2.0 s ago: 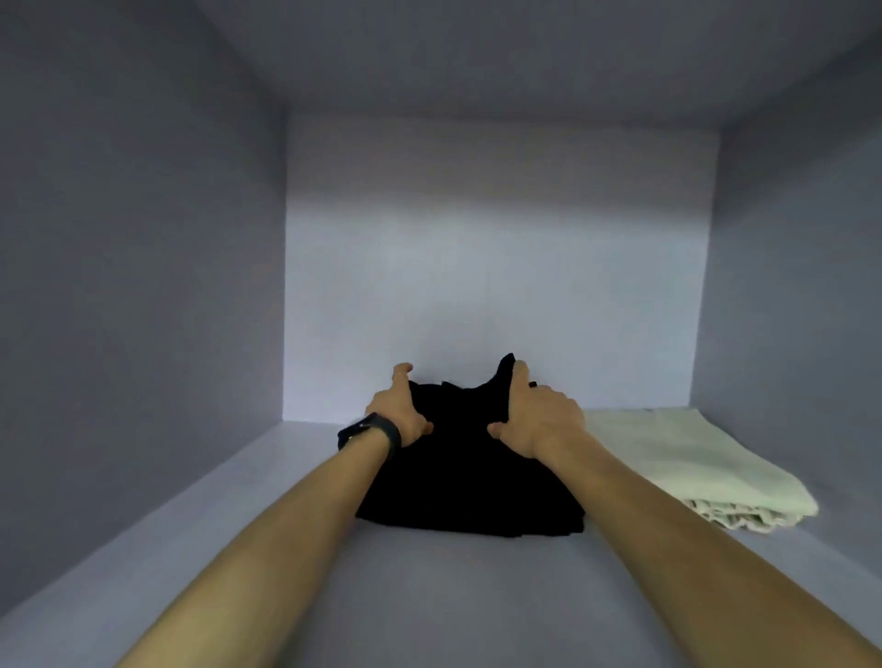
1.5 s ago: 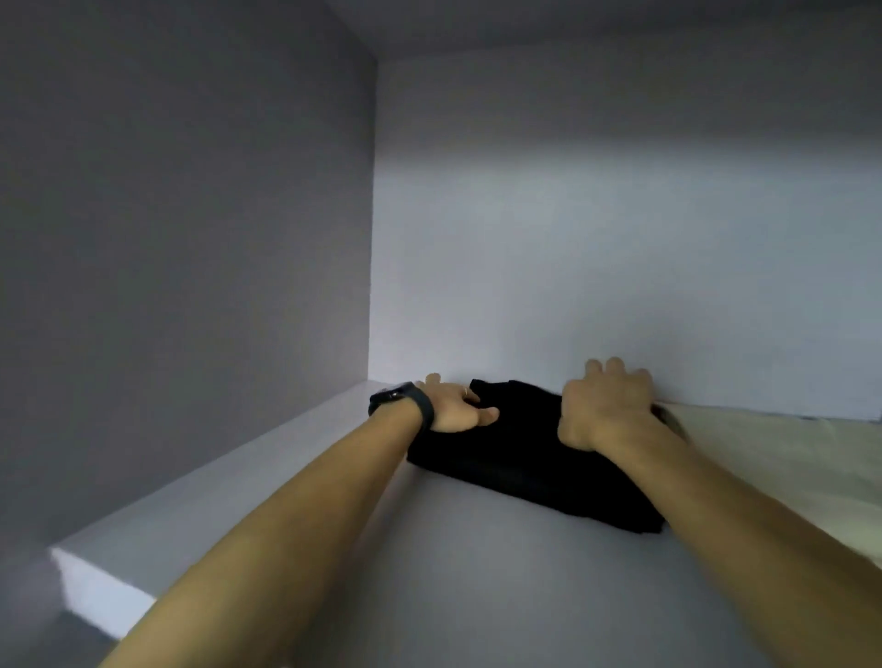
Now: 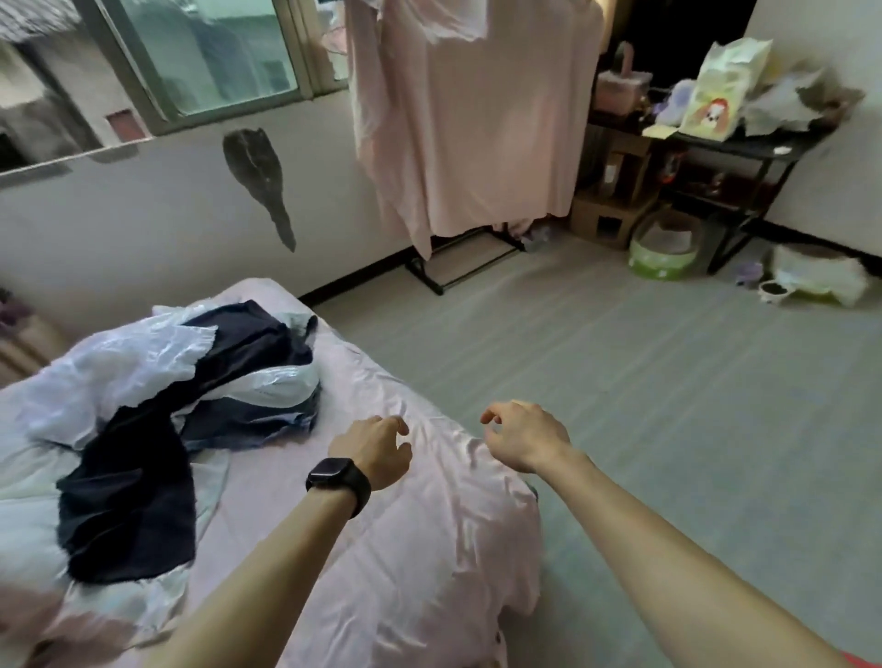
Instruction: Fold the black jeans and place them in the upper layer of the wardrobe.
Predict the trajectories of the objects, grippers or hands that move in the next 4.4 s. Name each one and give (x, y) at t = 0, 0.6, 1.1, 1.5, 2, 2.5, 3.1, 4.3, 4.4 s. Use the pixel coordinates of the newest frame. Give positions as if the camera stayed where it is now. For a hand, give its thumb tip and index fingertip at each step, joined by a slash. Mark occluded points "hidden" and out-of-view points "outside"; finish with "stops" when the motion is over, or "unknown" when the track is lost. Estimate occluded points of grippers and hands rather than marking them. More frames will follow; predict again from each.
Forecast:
black jeans: (158, 427) (158, 427) (158, 427) (215, 412) (240, 385) (178, 381) (47, 471) outside outside
left hand: (407, 443)/(407, 432) (346, 307)/(338, 308) (244, 349)/(231, 354) (258, 354)/(232, 358) (278, 305)/(234, 305) (126, 260)/(121, 255) outside outside outside
right hand: (488, 424)/(481, 416) (411, 264)/(402, 262) (283, 288)/(270, 285) (251, 318)/(252, 302) (236, 288)/(239, 292) (139, 205)/(139, 213) (50, 162)/(47, 161) outside outside

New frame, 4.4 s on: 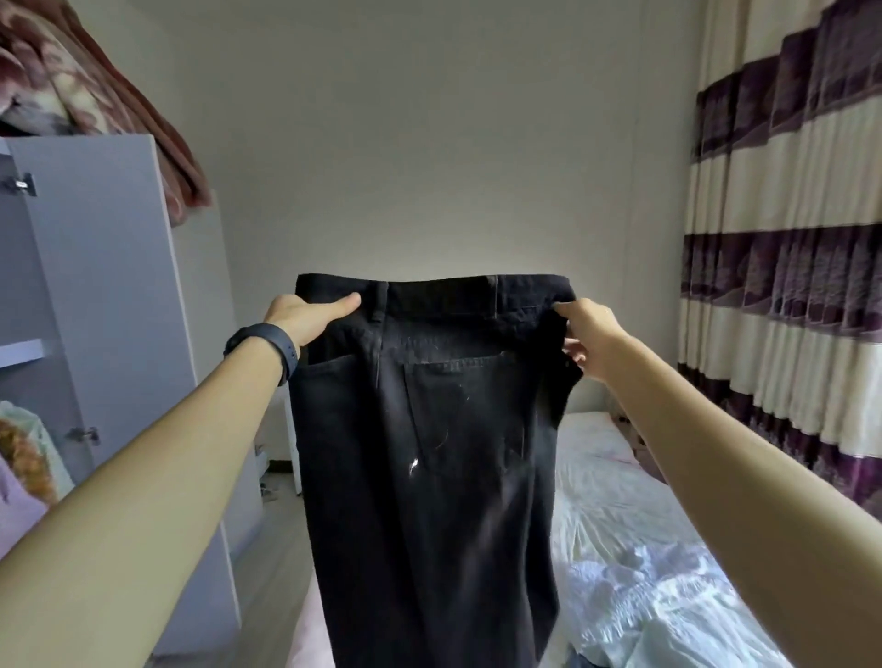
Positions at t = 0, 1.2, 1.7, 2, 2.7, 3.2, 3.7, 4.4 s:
black jeans: (434, 475) (427, 472) (430, 479) (442, 456) (414, 448) (373, 495) (393, 503) (460, 651)
left hand: (360, 294)/(320, 314) (308, 310)/(284, 324) (372, 323)/(349, 331) (431, 291)/(418, 308) (385, 291)/(381, 278) (357, 280)/(334, 272) (357, 253)/(340, 264) (402, 430)/(395, 414)
right hand: (555, 314)/(551, 320) (466, 345)/(496, 341) (494, 336)/(499, 347) (446, 296)/(451, 305) (444, 319)/(456, 319) (431, 369)/(458, 337) (414, 415)/(436, 417) (523, 464)/(524, 460)

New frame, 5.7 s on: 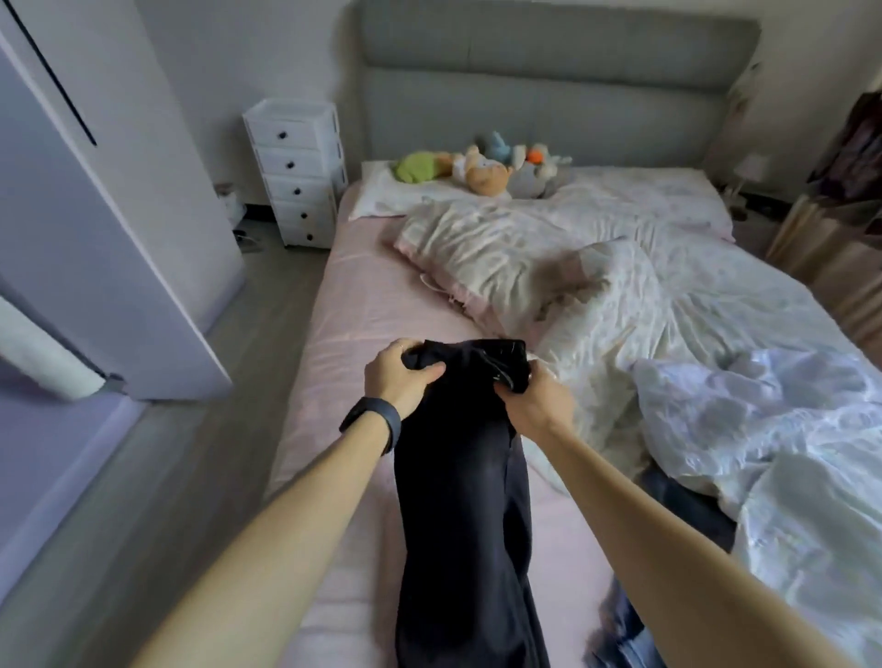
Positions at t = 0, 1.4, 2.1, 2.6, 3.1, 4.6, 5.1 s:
black jeans: (463, 510) outside outside outside outside outside outside
left hand: (445, 364)/(424, 346) outside outside outside outside outside outside
right hand: (498, 383)/(516, 377) outside outside outside outside outside outside

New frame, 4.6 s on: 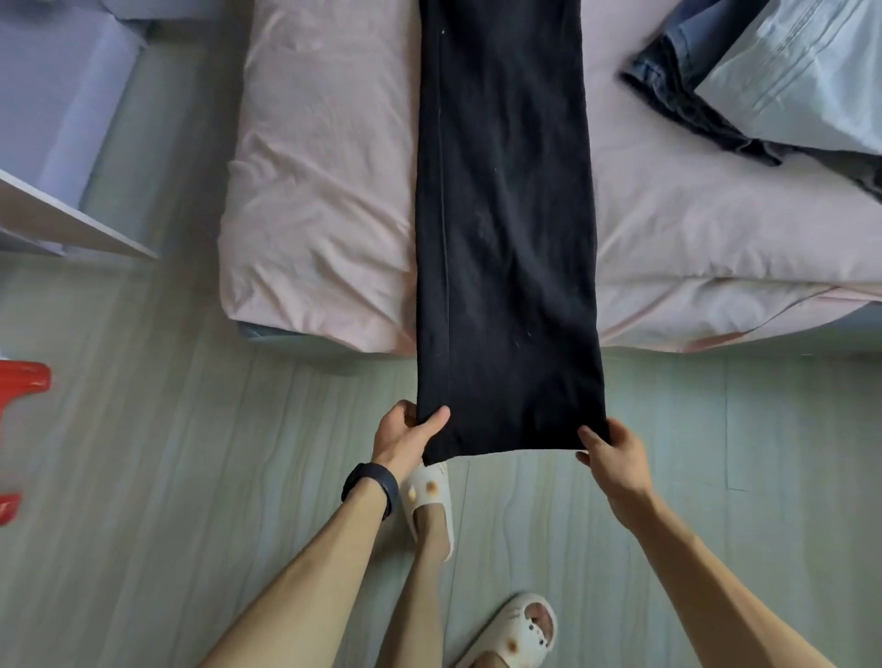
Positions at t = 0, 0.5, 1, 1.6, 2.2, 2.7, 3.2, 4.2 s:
black jeans: (507, 193) (514, 164) (552, 55) outside outside outside outside outside
left hand: (447, 408)/(431, 417) (416, 436)/(399, 489) (428, 364)/(431, 354) outside outside outside (458, 22)/outside outside
right hand: (584, 430)/(576, 423) (614, 448)/(618, 470) (749, 355)/(754, 360) outside outside outside (557, 47)/(572, 53) outside

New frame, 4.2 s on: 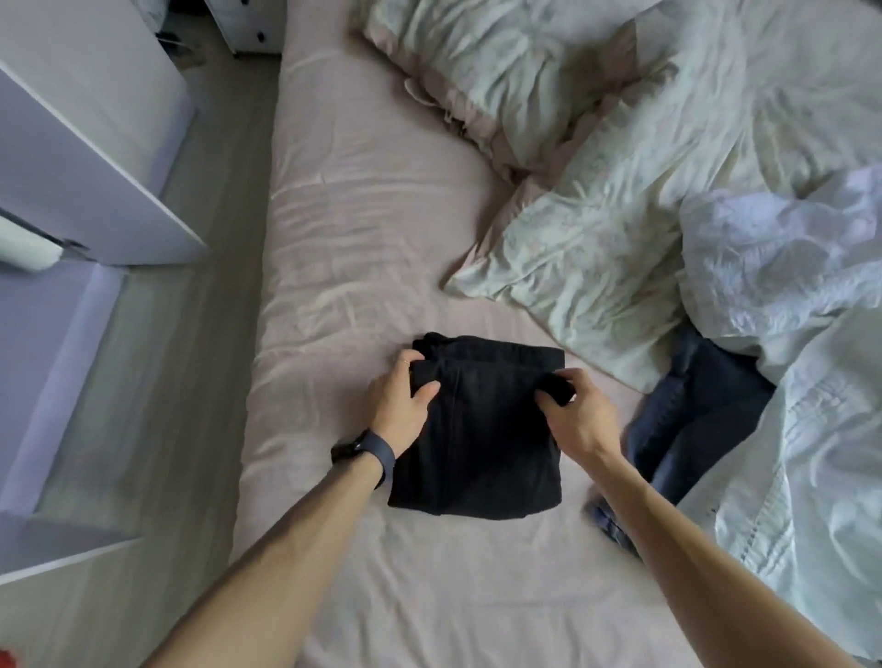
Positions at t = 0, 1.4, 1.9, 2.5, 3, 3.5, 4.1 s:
black jeans: (480, 430) (481, 401) (401, 446) hidden hidden hidden hidden
left hand: (433, 381)/(420, 360) (468, 415)/(454, 368) (381, 468)/(362, 419) unknown
right hand: (542, 392)/(551, 378) (494, 421)/(507, 378) (436, 489)/(428, 425) unknown

